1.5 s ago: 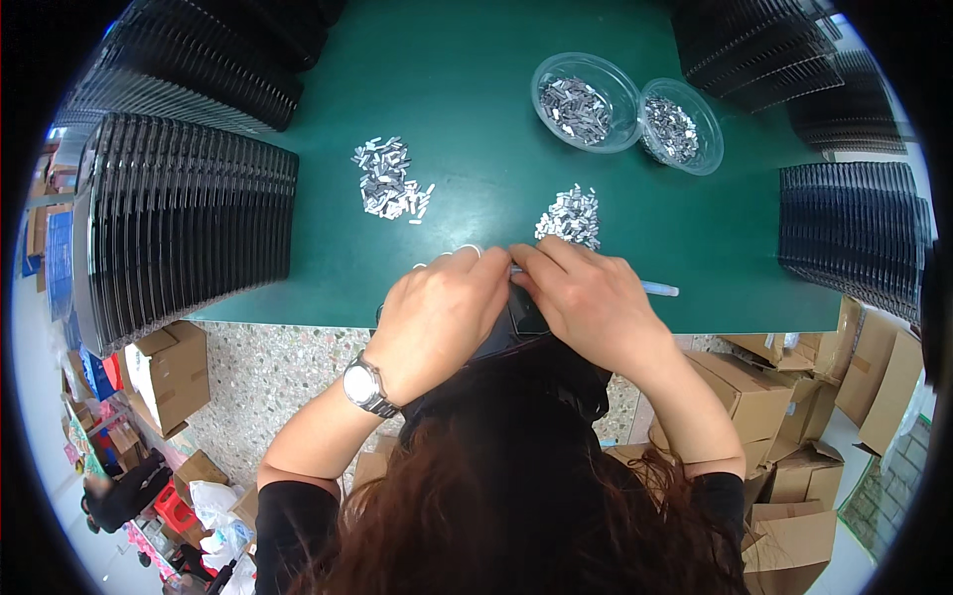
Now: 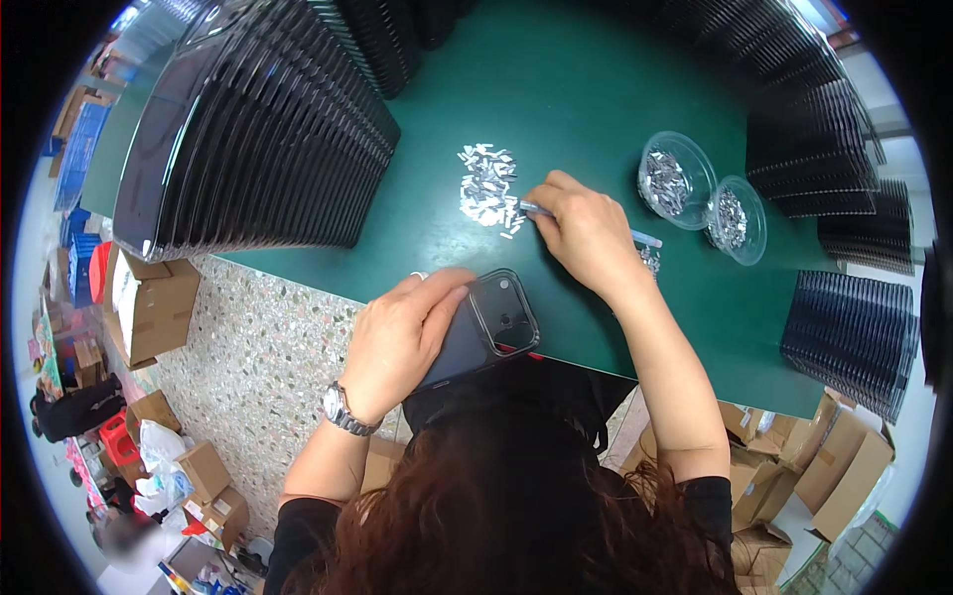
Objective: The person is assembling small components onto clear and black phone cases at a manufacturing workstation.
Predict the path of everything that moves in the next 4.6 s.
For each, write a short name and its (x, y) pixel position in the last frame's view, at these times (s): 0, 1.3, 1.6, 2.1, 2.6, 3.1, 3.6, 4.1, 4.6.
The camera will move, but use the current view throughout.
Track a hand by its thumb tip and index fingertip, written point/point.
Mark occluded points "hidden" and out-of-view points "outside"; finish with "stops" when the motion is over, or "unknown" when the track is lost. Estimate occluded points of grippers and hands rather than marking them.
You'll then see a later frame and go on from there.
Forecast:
light blue pen tool: (591, 223) (619, 288) (624, 298) (626, 294) (699, 288) (702, 311) (703, 322) stops
clear and black phone case: (474, 327) (530, 322) (527, 329) (533, 320) (580, 307) (300, 37) (186, 111) (224, 99) (264, 113)
tall stack of black phone cases: (253, 149) (253, 149) (253, 149) (253, 149) (253, 149) (253, 149) (253, 149) (253, 149) (311, 127)
left hand: (453, 292)/(456, 283) (537, 288)/(522, 283) (539, 290)/(530, 285) (537, 286)/(533, 282) (555, 343)/(585, 285) (278, 244)/(153, 68) (195, 182)/(131, 129) (163, 223)/(188, 174) (287, 188)/(319, 167)
right hand: (536, 214)/(530, 201) (573, 296)/(572, 270) (564, 303)/(572, 290) (568, 294)/(574, 279) (642, 293)/(666, 253) (715, 262)/(729, 229) (687, 291)/(690, 266) (701, 294)/(708, 268) (375, 195)/(403, 168)

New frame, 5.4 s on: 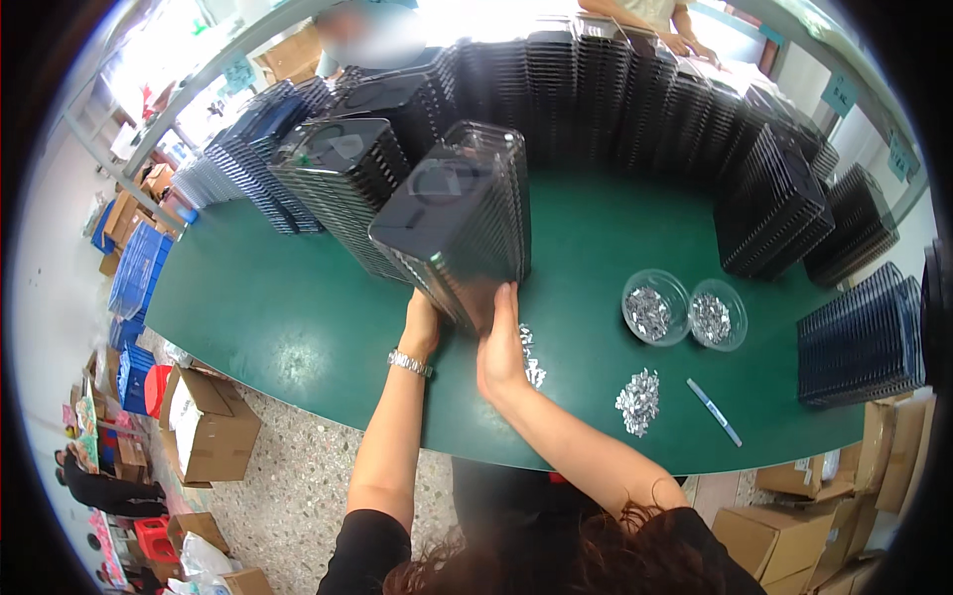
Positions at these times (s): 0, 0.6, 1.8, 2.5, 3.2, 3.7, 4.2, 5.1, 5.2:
clear and black phone case: (444, 190) (523, 120) (598, 99) (616, 89) (638, 79) (638, 79) (638, 79) hidden hidden
tall stack of black phone cases: (465, 235) (531, 174) (597, 147) (610, 138) (597, 139) stops
stack of black phone cases: (771, 208) (771, 208) (771, 208) (771, 208) (771, 208) (743, 206) (713, 199) (713, 233) (713, 233)
short stack of black phone cases: hidden hidden hidden hidden (784, 188) (752, 184) (714, 174) (756, 203) (694, 300)
clear and black phone case: hidden hidden hidden hidden (792, 171) (759, 165) (718, 161) (763, 179) (697, 293)
left hand: (429, 271)/(449, 264) (490, 213)/(515, 204) (536, 160)/(542, 176) (544, 137)/(550, 132) (677, 164)/(688, 181) (708, 164)/(711, 191) (676, 164)/(683, 185) (759, 115)/(764, 144) (665, 243)/(682, 247)
right hand: (509, 285)/(511, 283) (575, 195)/(539, 200) (652, 165)/(625, 174) (672, 147)/(637, 143) (787, 273)/(765, 272) (729, 286)/(727, 280) (716, 276)/(702, 281) (794, 160)/(752, 149) (727, 280)/(689, 241)

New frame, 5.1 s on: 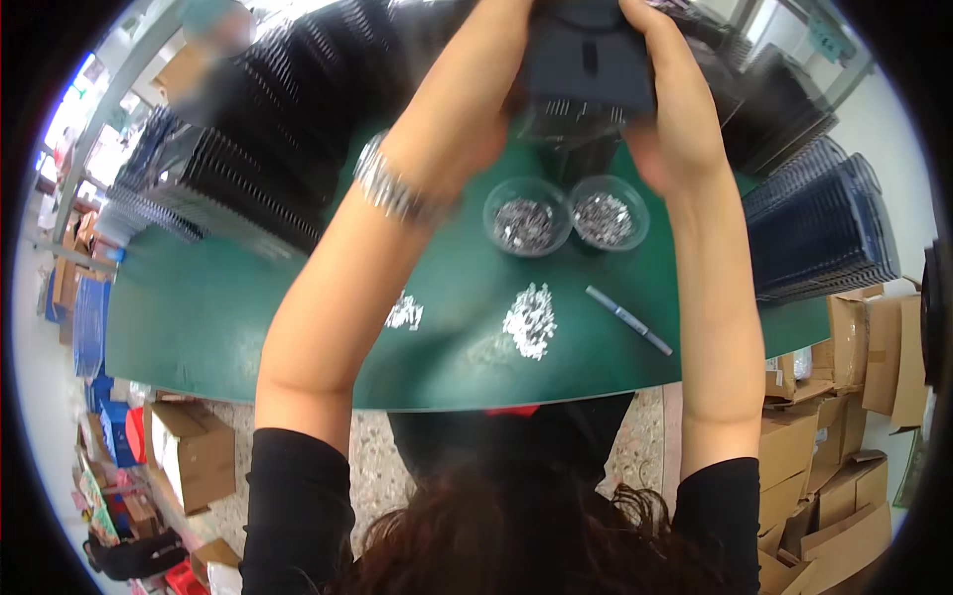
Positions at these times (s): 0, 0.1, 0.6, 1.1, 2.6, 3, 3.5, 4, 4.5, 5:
light blue pen tool: (628, 320) (628, 320) (628, 320) (629, 318) (607, 254) (514, 283) (515, 259) (519, 254) (565, 302) (502, 258)
short stack of black phone cases: (585, 74) (496, 194) (455, 331) stops
clear and black phone case: (585, 45) (496, 185) (455, 330) (457, 321) (461, 352) (461, 348) (462, 347) (449, 348) (451, 355) (429, 339)
left hand: outside/(581, 9) (428, 142)/(488, 143) (396, 315)/(399, 292) (475, 332)/(449, 233) (470, 307)/(471, 301) (482, 299)/(483, 291) (478, 302)/(472, 298) (468, 307)/(467, 293) (465, 312)/(455, 298) (421, 291)/(408, 277)
right hand: (622, 13)/(566, 18) (544, 162)/(506, 136) (509, 329)/(514, 295) (618, 313)/(622, 304) (553, 284)/(555, 267) (508, 299)/(507, 288) (501, 296)/(508, 286) (527, 275)/(506, 232) (522, 312)/(503, 284) (498, 285)/(498, 247)

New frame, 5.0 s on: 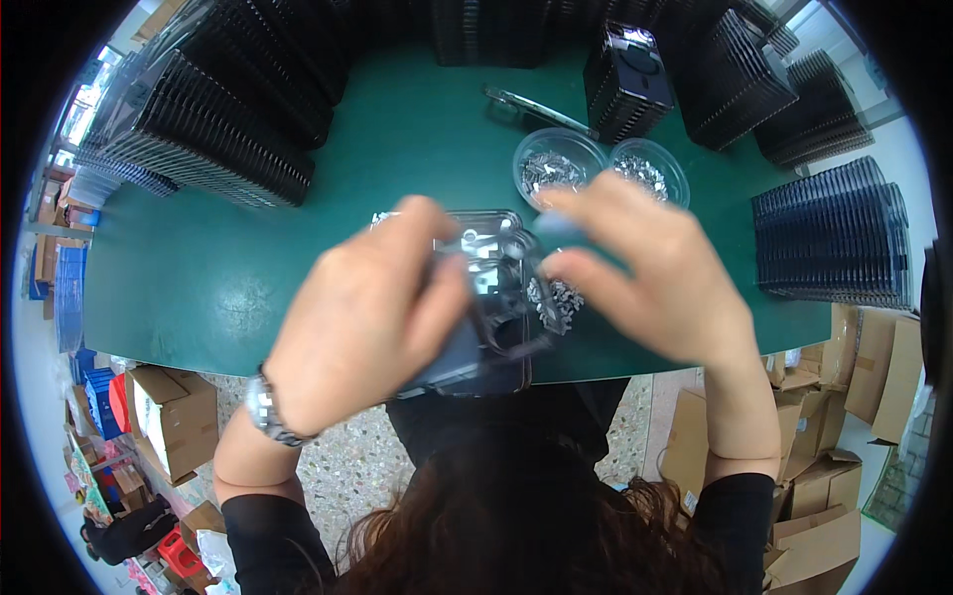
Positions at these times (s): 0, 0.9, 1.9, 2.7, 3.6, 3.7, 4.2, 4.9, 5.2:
light blue pen tool: (566, 226) (594, 150) (513, 251) (532, 252) (589, 264) (587, 262) (577, 282) (591, 306) (596, 305)
clear and black phone case: (454, 320) (438, 317) (478, 328) (476, 341) (464, 322) (465, 318) (448, 343) (458, 319) (464, 318)
left hand: (451, 260)/(434, 239) (421, 271)/(418, 257) (490, 273)/(464, 265) (481, 289)/(469, 278) (445, 269)/(447, 256) (440, 267)/(442, 253) (437, 313)/(414, 281) (426, 334)/(396, 309) (432, 337)/(421, 309)
right hand: (555, 259)/(557, 210) (579, 170)/(586, 163) (528, 257)/(535, 254) (537, 276)/(555, 261) (505, 272)/(519, 262) (500, 268)/(514, 258) (506, 298)/(468, 228) (533, 314)/(493, 255) (535, 316)/(501, 257)

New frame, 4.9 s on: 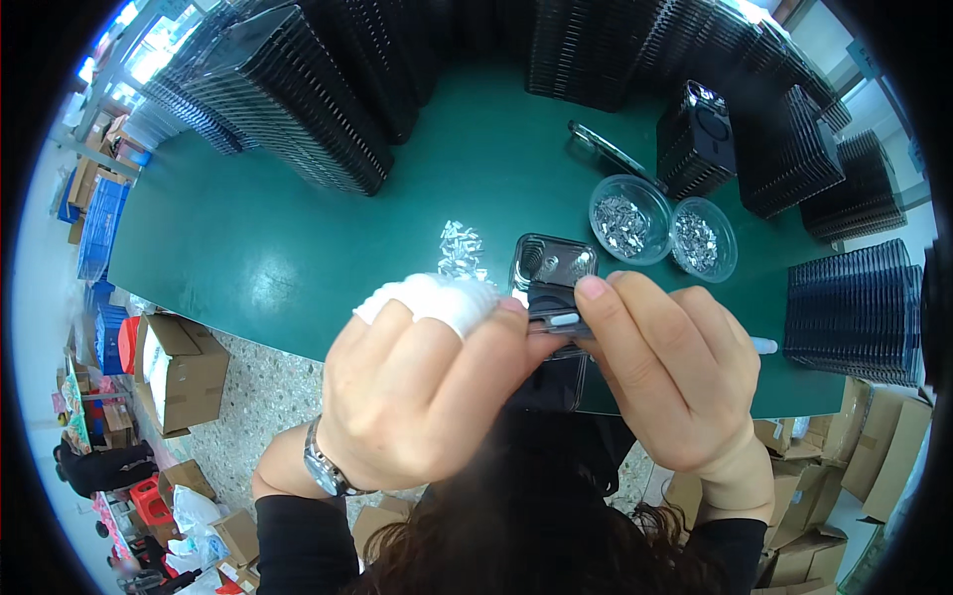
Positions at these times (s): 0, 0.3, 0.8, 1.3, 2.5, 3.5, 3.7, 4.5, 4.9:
light blue pen tool: (658, 335) (659, 336) (593, 286) (600, 277) (643, 276) (603, 279) (605, 262) (588, 251) (598, 251)
clear and black phone case: (536, 330) (540, 331) (515, 349) (517, 347) (516, 347) (519, 344) (520, 341) (529, 331) (528, 329)
left hand: (505, 340)/(496, 309) (510, 343)/(519, 313) (532, 296)/(532, 291) (542, 292)/(544, 283) (532, 289)/(544, 281) (558, 266)/(541, 277) (559, 272)/(543, 273) (543, 270)/(535, 258) (549, 266)/(539, 249)
right hand: (602, 337)/(592, 277) (600, 340)/(594, 281) (572, 301)/(578, 287) (577, 295)/(587, 287) (588, 317)/(581, 306) (600, 279)/(587, 258) (593, 274)/(586, 260) (587, 267)/(592, 248) (587, 270)/(589, 250)

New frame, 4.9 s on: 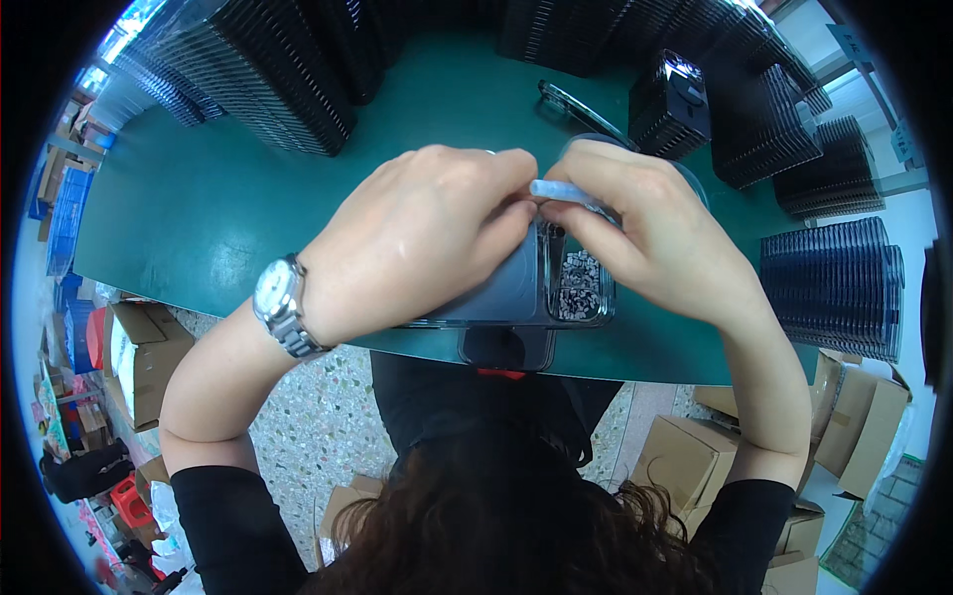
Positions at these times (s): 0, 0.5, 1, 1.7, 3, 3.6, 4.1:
light blue pen tool: (572, 195) (638, 239) (634, 242) (624, 241) (654, 314) (651, 312) (627, 291)
clear and black phone case: (499, 274) (508, 275) (505, 282) (460, 277) hidden (332, 242) (332, 242)
clear and black phone case: (584, 113) (584, 113) (584, 113) (584, 113) (604, 126) (221, 131) (386, 295)
left hand: (520, 209)/(510, 193) (516, 221)/(505, 206) (512, 228)/(499, 212) (435, 322)/(427, 253) (549, 88)/(542, 115) (163, 130)/(199, 89) (336, 248)/(351, 244)
right hand: (561, 213)/(562, 195) (568, 232)/(576, 221) (562, 245)/(550, 205) (553, 233)/(546, 183) (625, 284)/(636, 271) (622, 279)/(630, 267) (599, 276)/(598, 268)

